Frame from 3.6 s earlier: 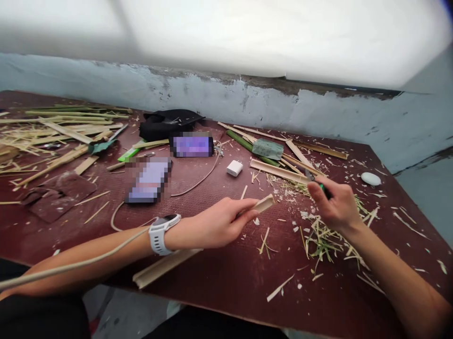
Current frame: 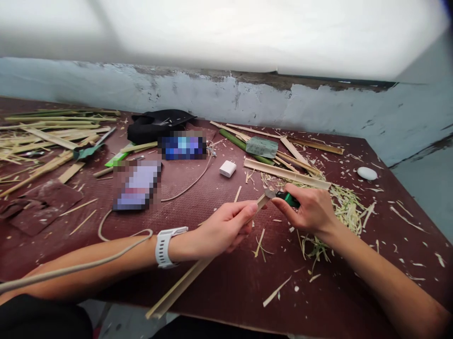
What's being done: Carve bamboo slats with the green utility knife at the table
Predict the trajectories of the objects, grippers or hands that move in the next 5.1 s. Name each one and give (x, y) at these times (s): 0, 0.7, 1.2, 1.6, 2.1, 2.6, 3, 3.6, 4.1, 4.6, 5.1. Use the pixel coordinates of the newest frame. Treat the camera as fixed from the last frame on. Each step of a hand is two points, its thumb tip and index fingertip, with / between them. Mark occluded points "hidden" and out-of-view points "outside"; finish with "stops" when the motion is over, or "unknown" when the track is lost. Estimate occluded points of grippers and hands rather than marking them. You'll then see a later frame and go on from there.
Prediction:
split bamboo slat: (209, 257) (203, 251) (211, 248) (211, 248) (215, 246) (214, 248) (209, 264) (258, 217) (278, 184) (281, 177) (254, 177)
green utility knife: (287, 198) (320, 175) (294, 199) (285, 209) (285, 196) (293, 197) (301, 199) (330, 182) (348, 176) (346, 175) (333, 184)
left hand: (261, 203)/(252, 221) (256, 206)/(265, 216) (254, 204)/(262, 215) (255, 209)/(262, 222) (259, 197)/(264, 207) (262, 212)/(270, 221) (267, 229)/(259, 223) (266, 236)/(262, 219) (245, 191)/(243, 206) (240, 186)/(237, 193) (228, 175)/(229, 170)
right hand: (271, 201)/(288, 203) (303, 170)/(309, 188) (280, 199)/(294, 209) (268, 210)/(283, 216) (268, 201)/(283, 202) (297, 181)/(301, 199) (281, 203)/(280, 206) (318, 169)/(318, 173) (333, 160)/(338, 170) (331, 159)/(332, 164) (315, 172)/(317, 181)

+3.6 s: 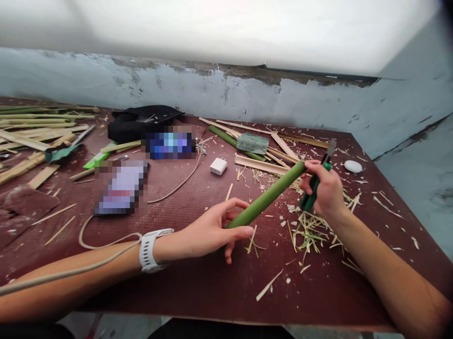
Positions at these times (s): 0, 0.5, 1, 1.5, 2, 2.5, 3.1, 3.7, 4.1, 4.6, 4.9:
split bamboo slat: (249, 214) (268, 180) (271, 172) (244, 174) (232, 195) (237, 224) (237, 226) (216, 243) (219, 237) (219, 228) (218, 228)
green utility knife: (319, 176) (335, 169) (333, 168) (321, 178) (292, 220) (304, 187) (304, 186) (291, 187) (282, 188) stops
left hand: (256, 233)/(253, 215) (235, 189)/(233, 203) (229, 183)/(228, 191) (217, 172)/(218, 167) (235, 189)/(239, 191) (249, 218)/(247, 219) (250, 221)/(250, 219) (244, 209)/(243, 219) (236, 209)/(239, 206) (236, 210)/(241, 200) (239, 205)/(241, 201)
right hand: (306, 163)/(307, 168) (321, 154)/(325, 163) (319, 153)/(320, 158) (304, 167)/(306, 175) (278, 241)/(282, 243) (284, 177)/(283, 168) (282, 179)/(287, 182) (275, 189)/(274, 182) (271, 193)/(271, 185) stops

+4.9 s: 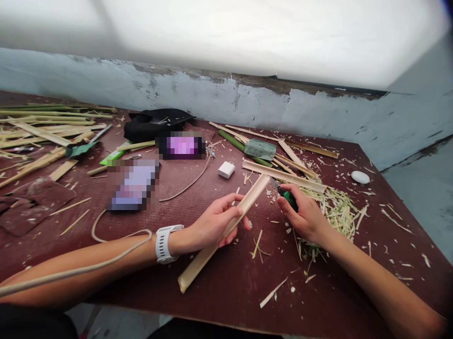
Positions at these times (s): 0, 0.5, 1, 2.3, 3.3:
left hand: (247, 209)/(249, 205) (248, 208)/(249, 205) (253, 210)/(253, 202) (252, 210)/(252, 201) (254, 216)/(257, 205)

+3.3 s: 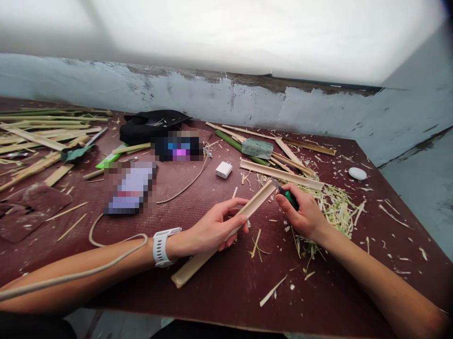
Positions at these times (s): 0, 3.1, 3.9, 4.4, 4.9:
split bamboo slat: (226, 232) (234, 231) (295, 188) (278, 178) (273, 177)
green utility knife: (288, 196) (294, 196) (354, 179) (345, 177) (341, 177)
left hand: (251, 215)/(255, 204) outside (252, 215)/(253, 221) (244, 201)/(246, 190) (238, 193)/(234, 191)
right hand: (275, 199)/(279, 198) (278, 194)/(282, 201) (353, 156)/(351, 168) (330, 160)/(332, 161) (324, 165)/(330, 161)

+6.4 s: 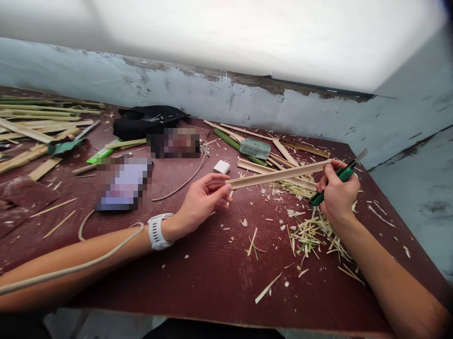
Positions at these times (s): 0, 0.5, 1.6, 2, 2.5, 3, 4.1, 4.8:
split bamboo slat: (279, 175) (278, 176) (284, 188) (281, 189) (279, 188) (278, 187) (266, 195) (261, 199)
green utility knife: (340, 177) (339, 176) (291, 204) (289, 205) (287, 204) (282, 209) (275, 219) (272, 222)
left hand: (236, 188)/(230, 180) (235, 188)/(230, 183) (255, 243)/(254, 245) (244, 222)/(247, 220) (244, 221)/(252, 218) (254, 242)/(254, 237) (249, 228)/(253, 233) (253, 239)/(246, 244)
right hand: (325, 162)/(329, 163) (324, 163)/(328, 163) (273, 205)/(271, 202) (270, 210)/(271, 208) (267, 206)/(271, 207) (264, 211)/(265, 209) (258, 219)/(254, 210) (255, 226)/(251, 219)

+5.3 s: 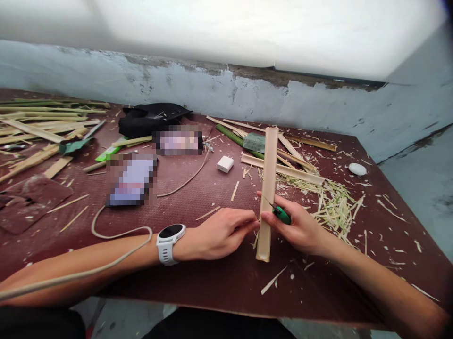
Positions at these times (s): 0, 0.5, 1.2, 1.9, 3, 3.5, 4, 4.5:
split bamboo slat: (268, 193) (269, 195) (277, 196) (280, 184) (273, 193) (267, 195) (262, 199) (263, 199)
green utility knife: (281, 213) (285, 207) (302, 194) (296, 195) (290, 205) (290, 204) (288, 210) (287, 211)
left hand: (258, 226)/(247, 237) (249, 205)/(242, 216) (224, 168)/(221, 179) (269, 241)/(266, 221) (242, 180)/(238, 184) (262, 209)/(261, 206) (266, 215)/(265, 215) (254, 192)/(253, 193)
right hand: (263, 217)/(257, 210) (267, 212)/(261, 209) (285, 204)/(274, 195) (277, 193)/(277, 187) (271, 202)/(269, 193) (269, 203)/(265, 192) (266, 211)/(260, 197) (267, 210)/(260, 197)

